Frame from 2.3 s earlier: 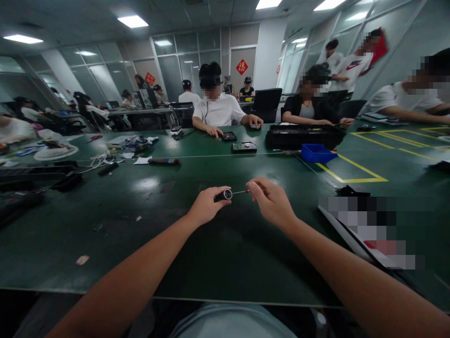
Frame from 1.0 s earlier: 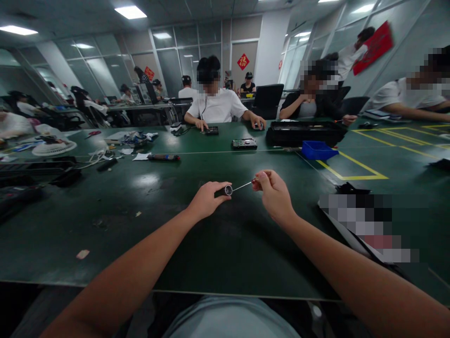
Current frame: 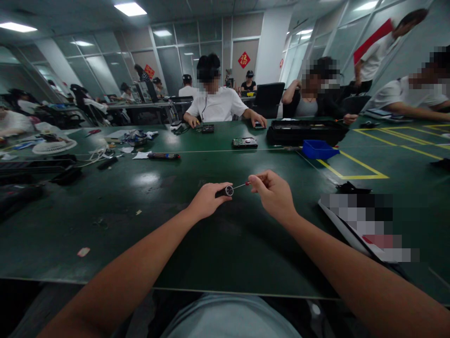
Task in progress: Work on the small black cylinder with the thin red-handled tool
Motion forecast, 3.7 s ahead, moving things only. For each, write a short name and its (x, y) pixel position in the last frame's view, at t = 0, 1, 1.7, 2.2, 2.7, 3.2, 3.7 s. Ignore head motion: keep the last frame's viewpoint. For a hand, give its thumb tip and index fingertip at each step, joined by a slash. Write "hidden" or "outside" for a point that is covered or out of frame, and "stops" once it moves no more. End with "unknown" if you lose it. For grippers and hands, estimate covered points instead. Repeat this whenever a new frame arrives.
small black cylinder with silver rim: (225, 192) (223, 191) (225, 191) (225, 193) (225, 194) (218, 181) (229, 191)
left hand: (231, 197)/(234, 185) (229, 197)/(232, 185) (230, 197)/(233, 185) (231, 198)/(233, 184) (230, 200)/(232, 187) (224, 184)/(223, 175) (237, 195)/(238, 191)

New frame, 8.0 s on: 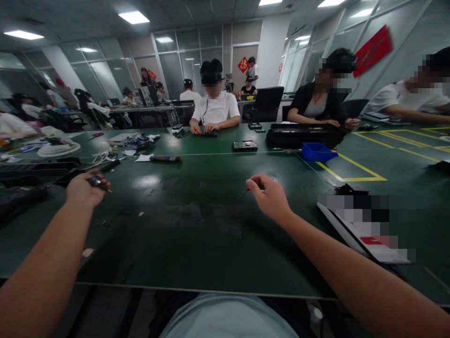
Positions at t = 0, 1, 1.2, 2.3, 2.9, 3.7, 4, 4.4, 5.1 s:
small black cylinder with silver rim: (96, 182) (227, 196) stops
left hand: (98, 177)/(96, 172) (230, 201)/(235, 194) (230, 198)/(232, 187) stops
right hand: (248, 181)/(248, 186) (252, 179)/(251, 187) (261, 175)/(256, 175) (259, 175)/(255, 178) (250, 181)/(258, 190) (251, 184)/(250, 181) (254, 177)/(250, 181) stops

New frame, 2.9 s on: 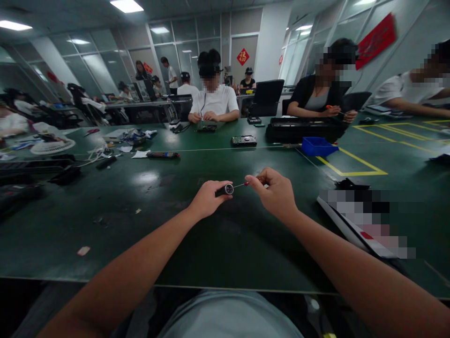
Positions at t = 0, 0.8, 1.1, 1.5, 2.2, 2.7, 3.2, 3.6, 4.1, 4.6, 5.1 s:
right hand: (249, 177)/(257, 186) (250, 179)/(249, 176) (252, 172)/(249, 177) (255, 168)/(253, 177) (253, 170)/(251, 177) (247, 182)/(243, 176) (253, 176)/(245, 178) (252, 174)/(248, 177) (261, 164)/(258, 174) (257, 171)/(254, 175) (252, 174)/(250, 177)

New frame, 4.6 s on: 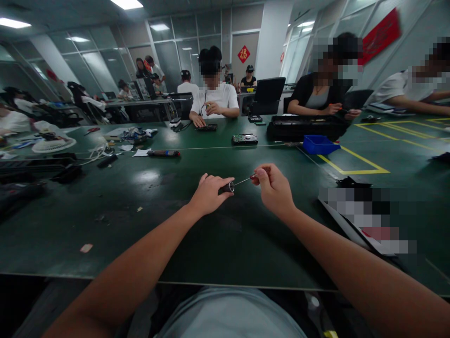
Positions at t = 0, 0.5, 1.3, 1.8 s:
small black cylinder with silver rim: (227, 188) (227, 190) (217, 176) (223, 184)
left hand: (232, 193)/(235, 179) (233, 196)/(234, 182) (224, 178)/(224, 174) (226, 187)/(229, 185)

